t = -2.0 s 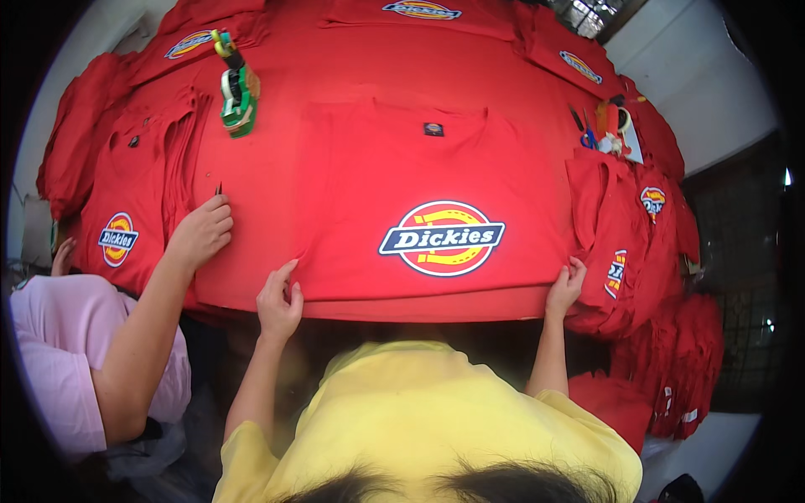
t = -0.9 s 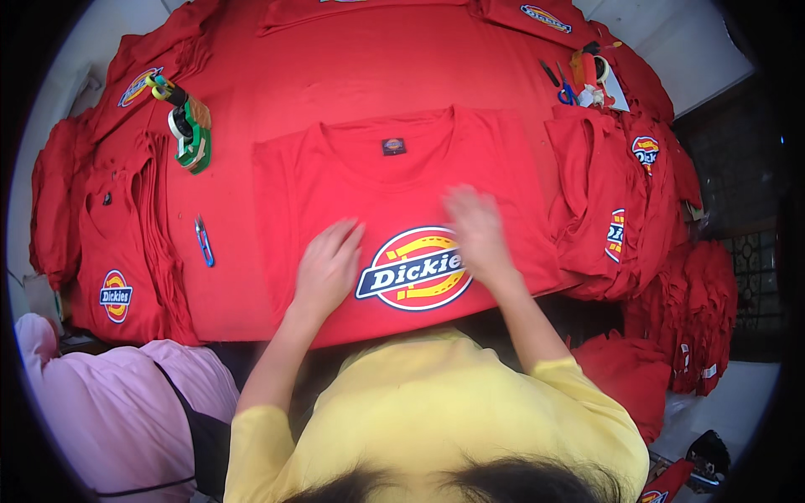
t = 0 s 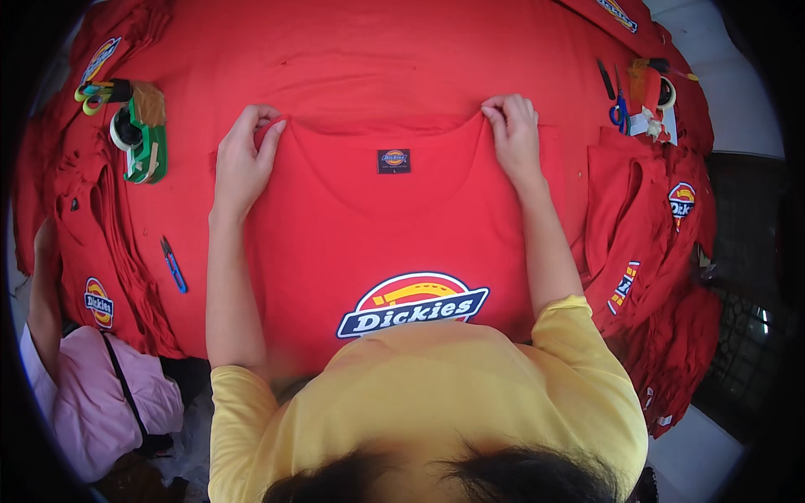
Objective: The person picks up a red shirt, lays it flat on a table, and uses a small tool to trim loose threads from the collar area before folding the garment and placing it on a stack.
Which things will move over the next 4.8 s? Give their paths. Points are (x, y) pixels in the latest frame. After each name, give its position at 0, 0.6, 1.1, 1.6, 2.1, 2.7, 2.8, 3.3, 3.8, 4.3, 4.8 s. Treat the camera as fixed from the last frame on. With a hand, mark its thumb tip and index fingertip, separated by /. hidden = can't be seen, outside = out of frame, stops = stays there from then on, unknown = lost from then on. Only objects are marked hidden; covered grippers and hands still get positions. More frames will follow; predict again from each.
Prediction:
red Dickies sleeveless shirt: (400, 245) (402, 244) (402, 244) (402, 244) (402, 244) (402, 244) (402, 244) (402, 253) (411, 320) (663, 328) (631, 266)
small white sticker: hidden hidden hidden (677, 140) (431, 195) (434, 214) (435, 217) (438, 235) hidden hidden hidden
left hand: (283, 124)/(274, 122) (282, 124)/(276, 126) (285, 122)/(270, 127) (292, 118)/(278, 121) (299, 266)/(286, 240) (282, 314)/(259, 300) (283, 311)/(259, 296) (403, 352)/(400, 328) (411, 354)/(423, 307) unknown
right hand: (480, 114)/(483, 107) (661, 119)/(660, 113) (668, 122)/(667, 121) (669, 138)/(671, 136) (435, 205)/(443, 196) (456, 187)/(479, 164) (458, 187)/(481, 167) (417, 335)/(426, 325) (411, 391)/(442, 332) (743, 321)/(765, 293) (590, 317)/(593, 298)

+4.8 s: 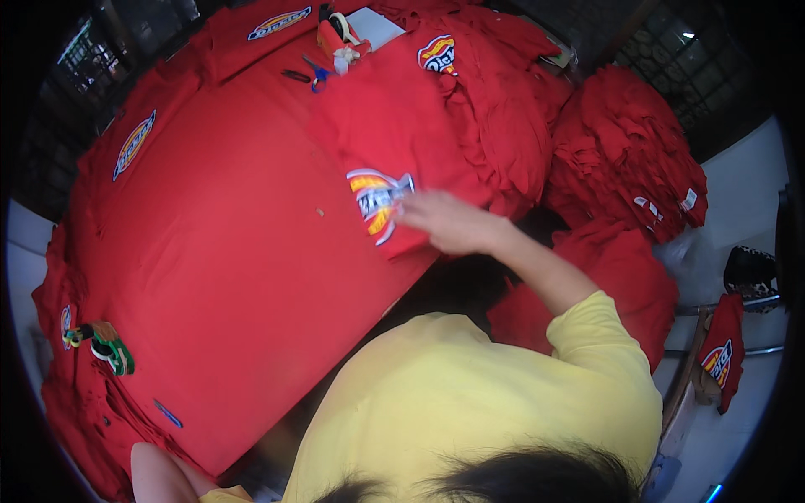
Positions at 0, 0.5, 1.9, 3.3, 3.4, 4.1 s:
red Dickies sleeveless shirt: (478, 94) (481, 89) (268, 389) (267, 483) (266, 482) (322, 404)
left hand: (136, 447)/(96, 380) (137, 426)/(103, 349) (222, 421)/(193, 405) outside/(187, 494) outside/(187, 487) (279, 474)/(263, 451)
right hand: (425, 228)/(396, 215) (498, 63)/(502, 68) (236, 388)/(232, 374) (406, 416)/(340, 460) (405, 412)/(350, 462) (384, 322)/(368, 322)

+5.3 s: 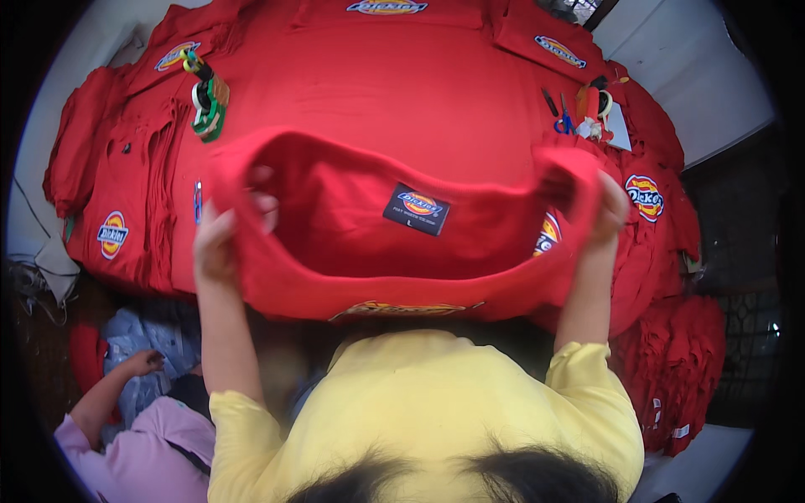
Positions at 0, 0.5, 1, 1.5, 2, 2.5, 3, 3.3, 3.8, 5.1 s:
red Dickies sleeveless shirt: (402, 264) (391, 222) (390, 220) (390, 218) (392, 220) (391, 216) stops
left hand: (219, 218)/(246, 178) (302, 116)/(313, 116) (304, 106)/(334, 118) (296, 94)/(335, 107) (306, 100)/(336, 112) (354, 170)/(355, 150) (377, 204)/(370, 162) (346, 161)/(339, 130) (325, 119)/(322, 112) (294, 136)/(298, 138)
right hand: (589, 174)/(553, 162) (501, 116)/(482, 118) (498, 118)/(467, 124) (498, 108)/(461, 114) (495, 111)/(463, 119) (432, 180)/(431, 161) (429, 211)/(434, 181) (456, 180)/(452, 159) (458, 121)/(462, 119) (502, 141)/(498, 146)

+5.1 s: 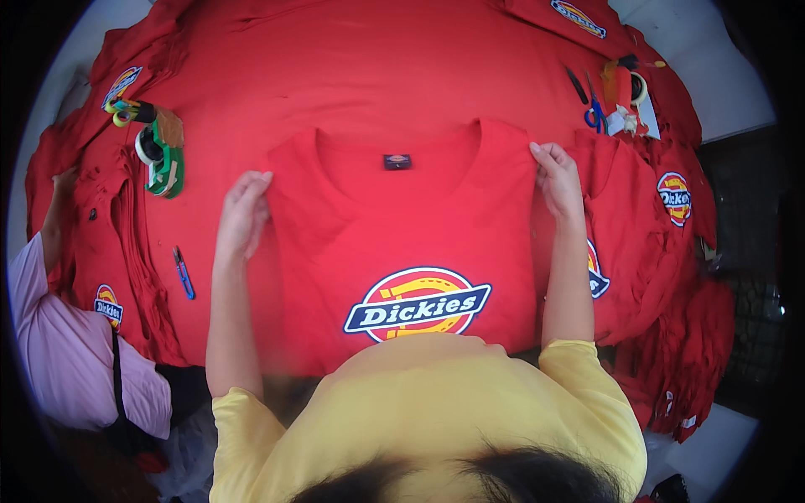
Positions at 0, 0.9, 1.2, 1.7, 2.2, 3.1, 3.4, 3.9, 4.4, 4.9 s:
red Dickies sleeveless shirt: (409, 258) (407, 263) (410, 269) (412, 283) (411, 274) (403, 254) (386, 217) (382, 205) (396, 247) (435, 320)
left hand: (270, 175)/(276, 173) (272, 136)/(300, 137) (299, 158)/(320, 152) (415, 352)/(422, 276) (295, 259)/(295, 254) (154, 180)/(148, 155) (287, 298)/(250, 265) (259, 341)/(257, 332) (259, 372)/(257, 349) (75, 341)/(49, 285)
right hand: (531, 146)/(524, 149) (522, 124)/(496, 124) (501, 158)/(492, 149) (409, 362)/(407, 282) (527, 242)/(533, 233) (624, 146)/(623, 130) (529, 280)/(538, 254) (486, 221)/(498, 214) (608, 299)/(610, 288) (721, 202)/(709, 155)

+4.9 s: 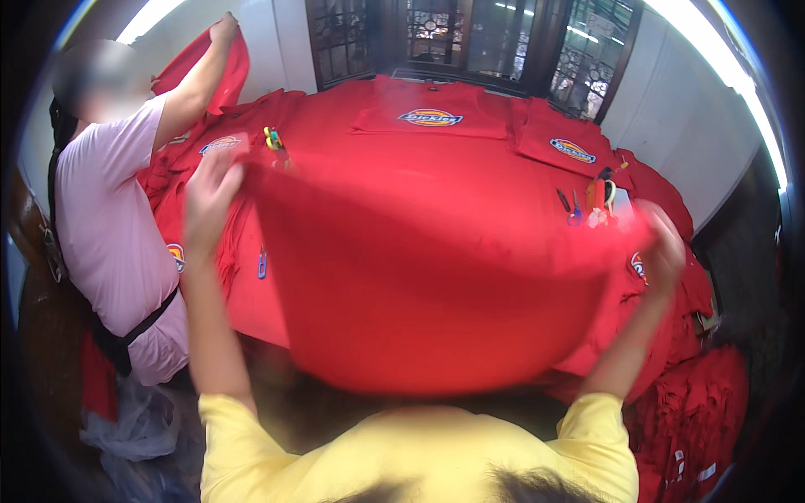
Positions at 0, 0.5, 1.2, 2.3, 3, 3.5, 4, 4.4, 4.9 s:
red Dickies sleeveless shirt: (434, 289) (429, 275) (422, 240) (418, 239) (424, 135) (426, 183) (425, 155) (419, 219) (425, 66)
left hand: (240, 189)/(235, 163) (357, 384)/(360, 359) (328, 270)/(332, 261) (313, 282)/(304, 277) (316, 159)/(313, 150) (258, 83)/(271, 73) (204, 140)/(209, 126) (303, 114)/(306, 113) (320, 58)/(320, 58)
right hand: (631, 211)/(624, 192) (508, 359)/(501, 344) (527, 282)/(520, 277) (529, 313)/(534, 317) (548, 197)/(548, 196) (613, 116)/(609, 110) (620, 174)/(616, 166) (552, 139)/(546, 138) (517, 82)/(513, 80)

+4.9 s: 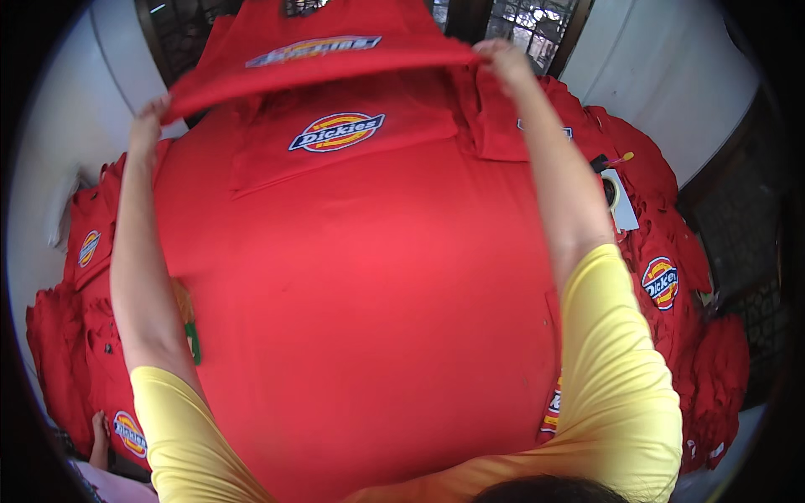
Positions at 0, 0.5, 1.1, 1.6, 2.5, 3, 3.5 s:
red Dickies sleeveless shirt: (321, 50) (351, 123) (351, 123) (372, 121) (389, 121) stops
stack of folded red shirts: (337, 131) (337, 131) (337, 131) (373, 145) (389, 143) stops
stack of folded red shirts: (509, 126) (541, 121) stops
left hand: (157, 99)/(162, 96) (254, 199)/(232, 183) (241, 191)/(216, 179) (285, 167)/(267, 156) (224, 230)/(199, 225) (324, 329)/(306, 308) (420, 453)/(421, 434)
right hand: (478, 46)/(471, 42) (488, 126)/(504, 110) (481, 117)/(493, 113) (472, 128)/(480, 125) (469, 411)/(465, 379) (463, 402)/(466, 376) outside

